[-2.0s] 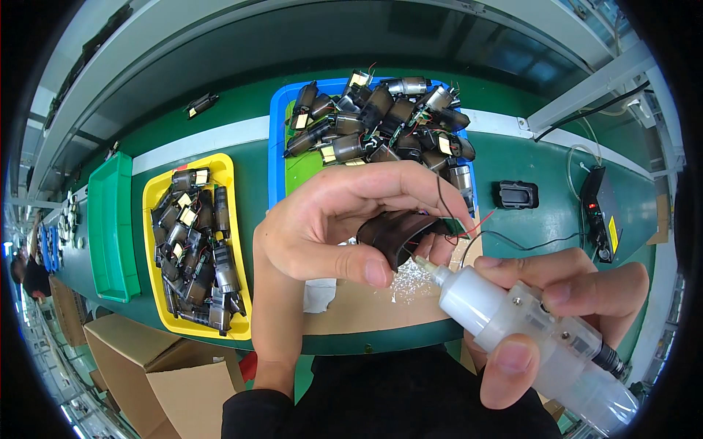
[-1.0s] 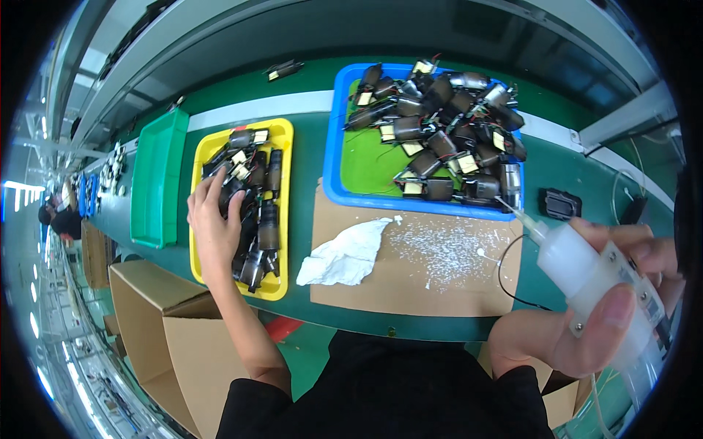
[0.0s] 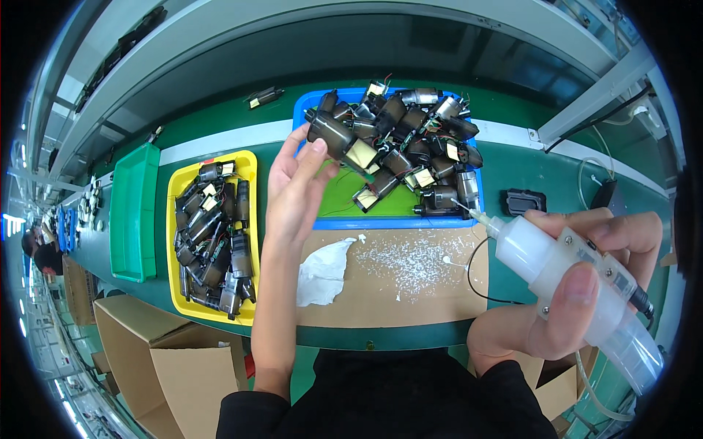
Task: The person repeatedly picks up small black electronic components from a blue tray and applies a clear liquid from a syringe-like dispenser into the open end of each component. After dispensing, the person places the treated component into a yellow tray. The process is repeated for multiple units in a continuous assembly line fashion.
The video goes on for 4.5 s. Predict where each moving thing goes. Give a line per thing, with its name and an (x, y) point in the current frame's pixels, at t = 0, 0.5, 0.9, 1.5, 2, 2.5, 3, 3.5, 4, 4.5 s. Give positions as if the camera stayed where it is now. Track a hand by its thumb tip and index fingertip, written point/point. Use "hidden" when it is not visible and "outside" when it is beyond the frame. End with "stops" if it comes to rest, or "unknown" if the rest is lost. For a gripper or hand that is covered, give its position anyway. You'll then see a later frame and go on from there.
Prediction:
syringe-like glue dispenser: (571, 288) (572, 291) (552, 282) (526, 299) (515, 299) (512, 297) (513, 302) (510, 305) (518, 301) (575, 293)
black electronic component: (341, 140) (402, 133) (411, 168) (397, 209) (394, 211) (389, 217) (384, 218) (381, 219) (378, 212) (192, 249)
left hand: (327, 147)/(322, 124) (415, 160)/(417, 116) (383, 157)/(450, 137) (372, 228)/(437, 187) (373, 240)/(435, 188) (361, 255)/(439, 194) (358, 250)/(434, 201) (354, 253)/(431, 205) (362, 237)/(431, 182) (214, 254)/(200, 224)
right hand: (576, 269)/(603, 224) (574, 263)/(602, 230) (552, 258)/(586, 228) (493, 271)/(552, 248) (464, 290)/(551, 246) (457, 298)/(547, 248) (465, 303)/(552, 250) (468, 303)/(555, 250) (498, 300)/(558, 242) (594, 283)/(604, 231)

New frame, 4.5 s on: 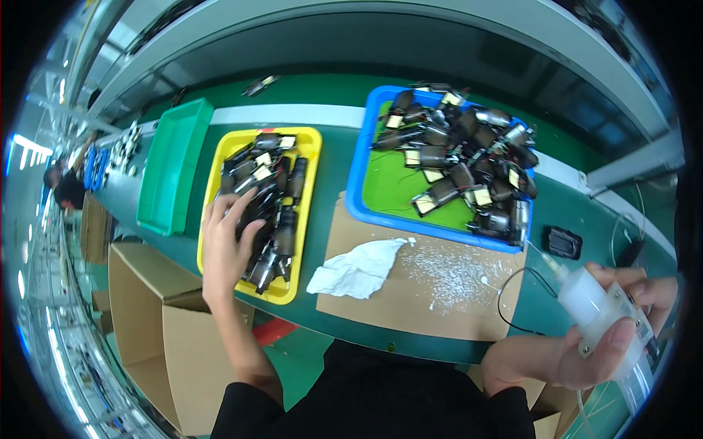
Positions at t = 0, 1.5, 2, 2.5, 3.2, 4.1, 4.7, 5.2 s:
syringe-like glue dispenser: (606, 329) (632, 323) (628, 326) (588, 316) (579, 315) (568, 323) (569, 331) (569, 335)
black electronic component: (437, 88) (462, 84) (486, 121) (511, 196) (505, 210) (491, 218) (483, 224) (479, 227)
left hand: (263, 223)/(256, 190) (448, 96)/(447, 76) (442, 123)/(460, 108) (475, 201)/(517, 185) (476, 231)/(515, 191) (471, 249)/(510, 209) (448, 263)/(517, 217) (443, 268)/(515, 219)
right hand: (624, 322)/(636, 285) (644, 297)/(646, 276) (641, 306)/(646, 279) (591, 287)/(608, 273) (571, 283)/(595, 269) (547, 299)/(595, 288) (541, 313)/(601, 294) (552, 317)/(602, 294)

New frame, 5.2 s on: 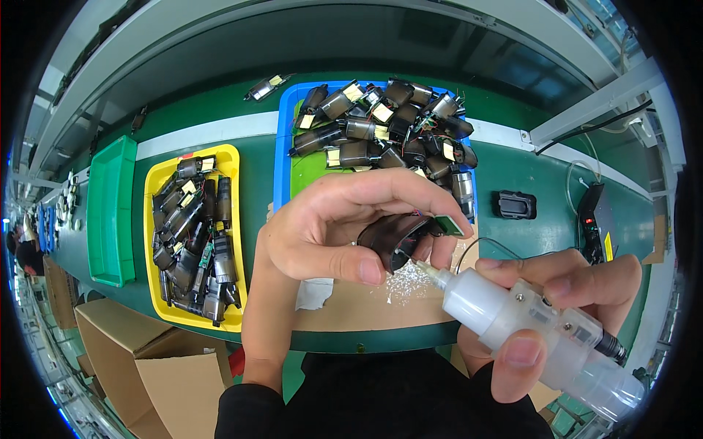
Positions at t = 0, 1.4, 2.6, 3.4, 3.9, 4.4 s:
syringe-like glue dispenser: (538, 338) (582, 336) (554, 317) (542, 326) (538, 332) (536, 335)
black electronic component: (317, 137) (323, 139) (424, 208) (423, 217) (416, 230) (414, 229)
left hand: (371, 285)/(448, 210) (304, 154)/(306, 132) (394, 219)/(455, 171) (394, 253)/(447, 180) (387, 275)/(447, 204) (371, 283)/(453, 205)
right hand: (511, 331)/(574, 277) (592, 330)/(611, 272) (545, 312)/(585, 259) (490, 318)/(569, 267) (482, 323)/(571, 279) (482, 326)/(565, 290)

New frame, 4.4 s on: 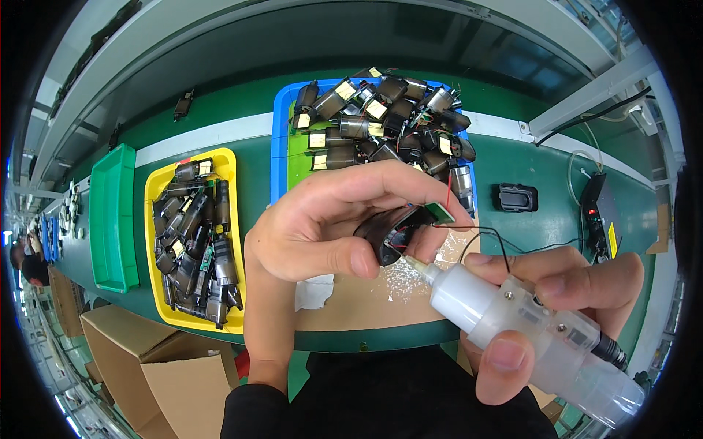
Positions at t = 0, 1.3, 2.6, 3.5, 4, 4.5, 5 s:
syringe-like glue dispenser: (533, 338) (557, 340) (601, 326) (555, 309) (537, 309) (533, 312) (531, 317)
black electronic component: (393, 230) (348, 185) hidden hidden hidden hidden hidden
black electronic component: (335, 158) hidden (327, 148) (402, 207) (402, 207) (410, 204) (407, 210)
left hand: (354, 287)/(443, 201) (360, 205)/(385, 147) (331, 155)/(327, 131) (374, 193)/(443, 160) (380, 223)/(444, 170) (391, 237)/(441, 171) (379, 242)/(438, 176)
right hand: (476, 328)/(564, 290) (555, 355)/(587, 280) (610, 319)/(630, 268) (538, 292)/(579, 239) (507, 293)/(558, 239) (494, 296)/(550, 239) (480, 309)/(557, 248)

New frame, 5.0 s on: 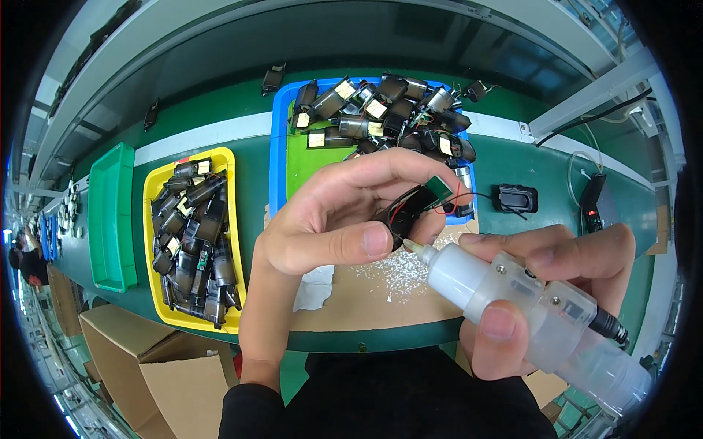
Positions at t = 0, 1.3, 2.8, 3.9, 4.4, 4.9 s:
syringe-like glue dispenser: (534, 322) (534, 330) (583, 350) (463, 290) (463, 294) (472, 288)
black electronic component: (409, 212) (392, 228) (174, 243) hidden hidden hidden
black electronic component: (478, 91) (478, 91) (478, 91) (478, 91) (573, 56) hidden
left hand: (381, 245)/(440, 177) (371, 270)/(439, 193) (189, 239)/(167, 221) (503, 81)/(489, 77) (488, 65)/(469, 49) (363, 148)/(338, 128)
right hand: (483, 314)/(560, 252) (473, 327)/(566, 269) (570, 320)/(596, 272) (434, 275)/(448, 267) (434, 280)/(444, 270) (435, 275)/(449, 267)

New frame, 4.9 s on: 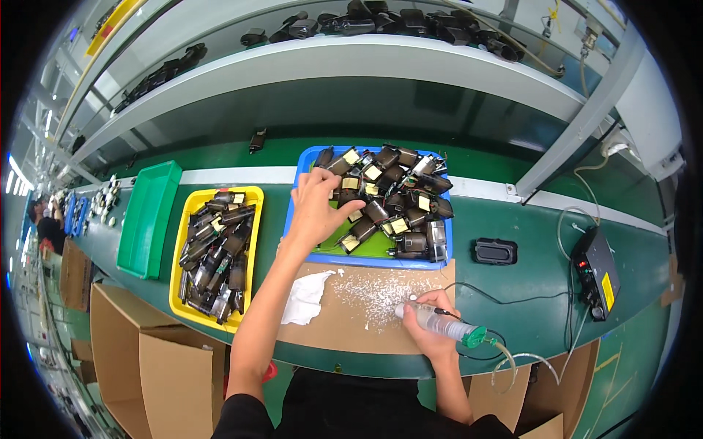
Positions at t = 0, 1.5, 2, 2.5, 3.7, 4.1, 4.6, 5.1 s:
syringe-like glue dispenser: (442, 324) (441, 321) (465, 299) (407, 280) (380, 283) (376, 290) stops
black electronic component: hidden (331, 165) (315, 176) (338, 231) (335, 233) (337, 233) (332, 237) (325, 238)
left hand: (359, 201)/(343, 184) (333, 173)/(327, 162) (331, 179)/(339, 166) (309, 218)/(379, 221) (308, 237)/(375, 222) (307, 240)/(369, 224) (306, 245)/(370, 225) (296, 245)/(369, 235)
right hand: (408, 308)/(422, 304) (407, 307)/(422, 302) (423, 282)/(443, 272) (388, 272)/(445, 245) (346, 280)/(407, 253) (344, 289)/(403, 258) (345, 295)/(400, 258) (345, 298)/(397, 265)

